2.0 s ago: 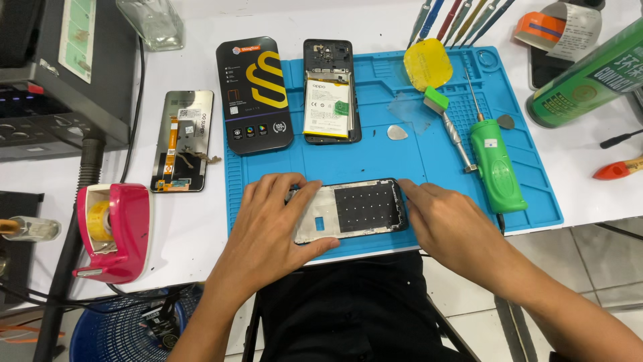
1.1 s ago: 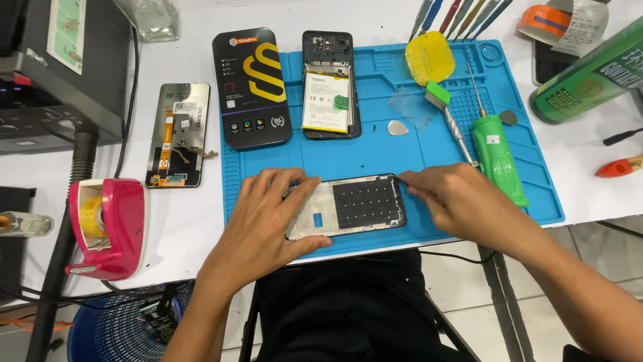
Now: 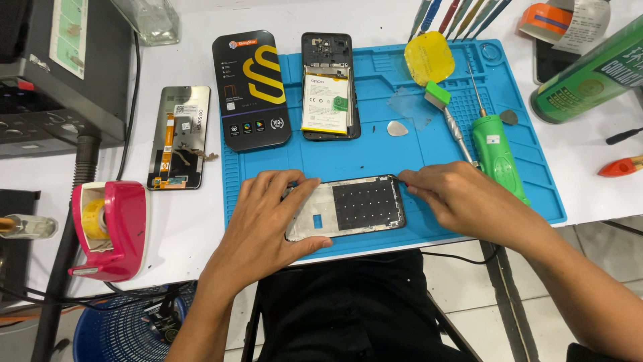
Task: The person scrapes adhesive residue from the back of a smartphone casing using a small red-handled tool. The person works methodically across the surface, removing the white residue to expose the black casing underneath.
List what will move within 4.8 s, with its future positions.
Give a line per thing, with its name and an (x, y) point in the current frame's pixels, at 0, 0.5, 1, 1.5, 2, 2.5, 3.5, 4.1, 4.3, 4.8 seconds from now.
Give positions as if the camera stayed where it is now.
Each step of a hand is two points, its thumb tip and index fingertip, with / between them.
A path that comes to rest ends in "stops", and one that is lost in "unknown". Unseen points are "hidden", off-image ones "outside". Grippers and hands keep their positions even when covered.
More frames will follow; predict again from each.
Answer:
right hand: (411, 191)/(394, 180) (414, 192)/(397, 178) (415, 191)/(397, 174) (412, 191)/(405, 182) (416, 190)/(398, 176) (417, 191)/(397, 177) (412, 192)/(405, 183) (399, 191)/(411, 186) (404, 193)/(405, 182) (418, 198)/(393, 166)

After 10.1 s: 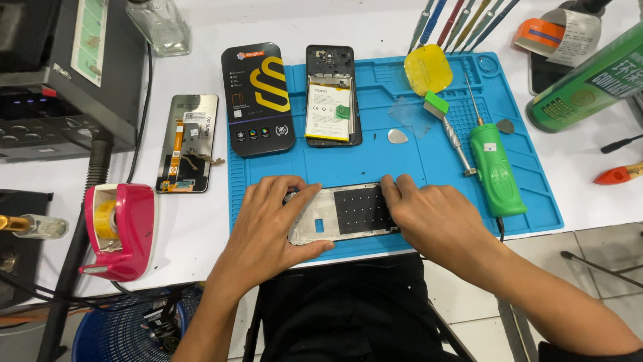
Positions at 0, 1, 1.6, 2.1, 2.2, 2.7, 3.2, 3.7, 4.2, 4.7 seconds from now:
small red-handled scraping tool: hidden (379, 169) (397, 190) hidden hidden hidden hidden hidden hidden hidden
right hand: (410, 206)/(392, 183) (377, 180)/(395, 181) (406, 199)/(391, 182) (414, 205)/(388, 176) (419, 205)/(389, 177) (406, 205)/(374, 177) (407, 206)/(379, 178) (392, 204)/(363, 179) (387, 203)/(368, 184) (381, 204)/(365, 185)

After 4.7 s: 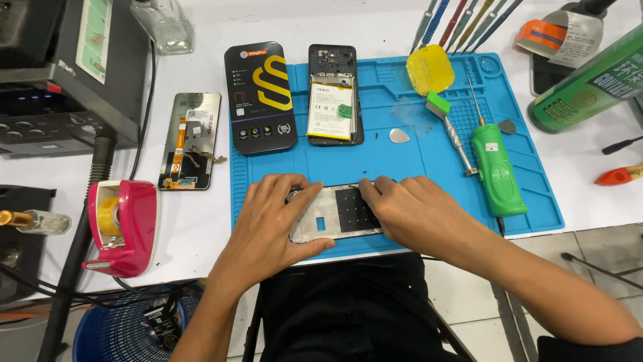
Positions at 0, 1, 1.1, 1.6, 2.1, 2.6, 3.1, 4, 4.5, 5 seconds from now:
left hand: (334, 240)/(321, 189) (333, 248)/(307, 167) (327, 245)/(301, 166) (327, 244)/(305, 169) (326, 244)/(304, 170) (327, 243)/(307, 173) stops
right hand: (383, 203)/(367, 185) (401, 200)/(381, 178) (403, 198)/(383, 177) (406, 200)/(389, 193) (408, 199)/(383, 181) (414, 204)/(390, 189) (410, 195)/(398, 196) (411, 197)/(399, 196) (401, 201)/(388, 198) (403, 199)/(391, 196)

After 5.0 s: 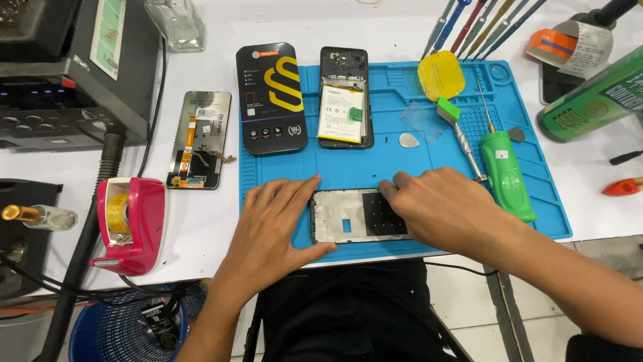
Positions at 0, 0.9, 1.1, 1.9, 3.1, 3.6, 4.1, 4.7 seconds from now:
small red-handled scraping tool: hidden hidden hidden hidden hidden hidden (345, 183) (337, 195)
right hand: (413, 203)/(401, 200) (395, 202)/(383, 198) (400, 201)/(390, 201) (405, 201)/(392, 196) (383, 199)/(373, 197) (381, 197)/(375, 199) (347, 197)/(344, 186) (353, 192)/(351, 189)

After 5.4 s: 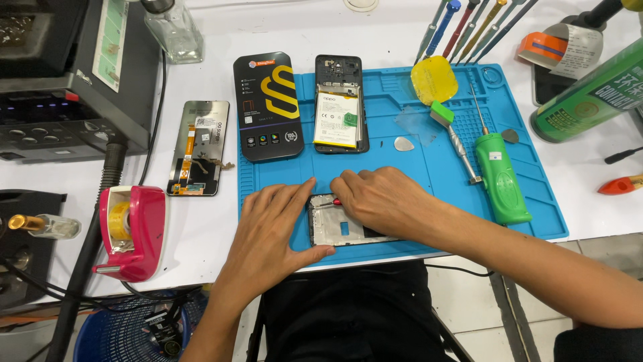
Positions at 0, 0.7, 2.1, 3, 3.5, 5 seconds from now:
small red-handled scraping tool: (337, 202) (380, 172) (416, 197) hidden hidden hidden
left hand: (334, 248)/(314, 180) (334, 248)/(314, 180) (336, 247)/(322, 191) stops
right hand: (347, 197)/(347, 193) (368, 180)/(394, 185) (411, 210)/(384, 184) (413, 212)/(385, 186) (414, 210)/(386, 186) (387, 202)/(390, 191)

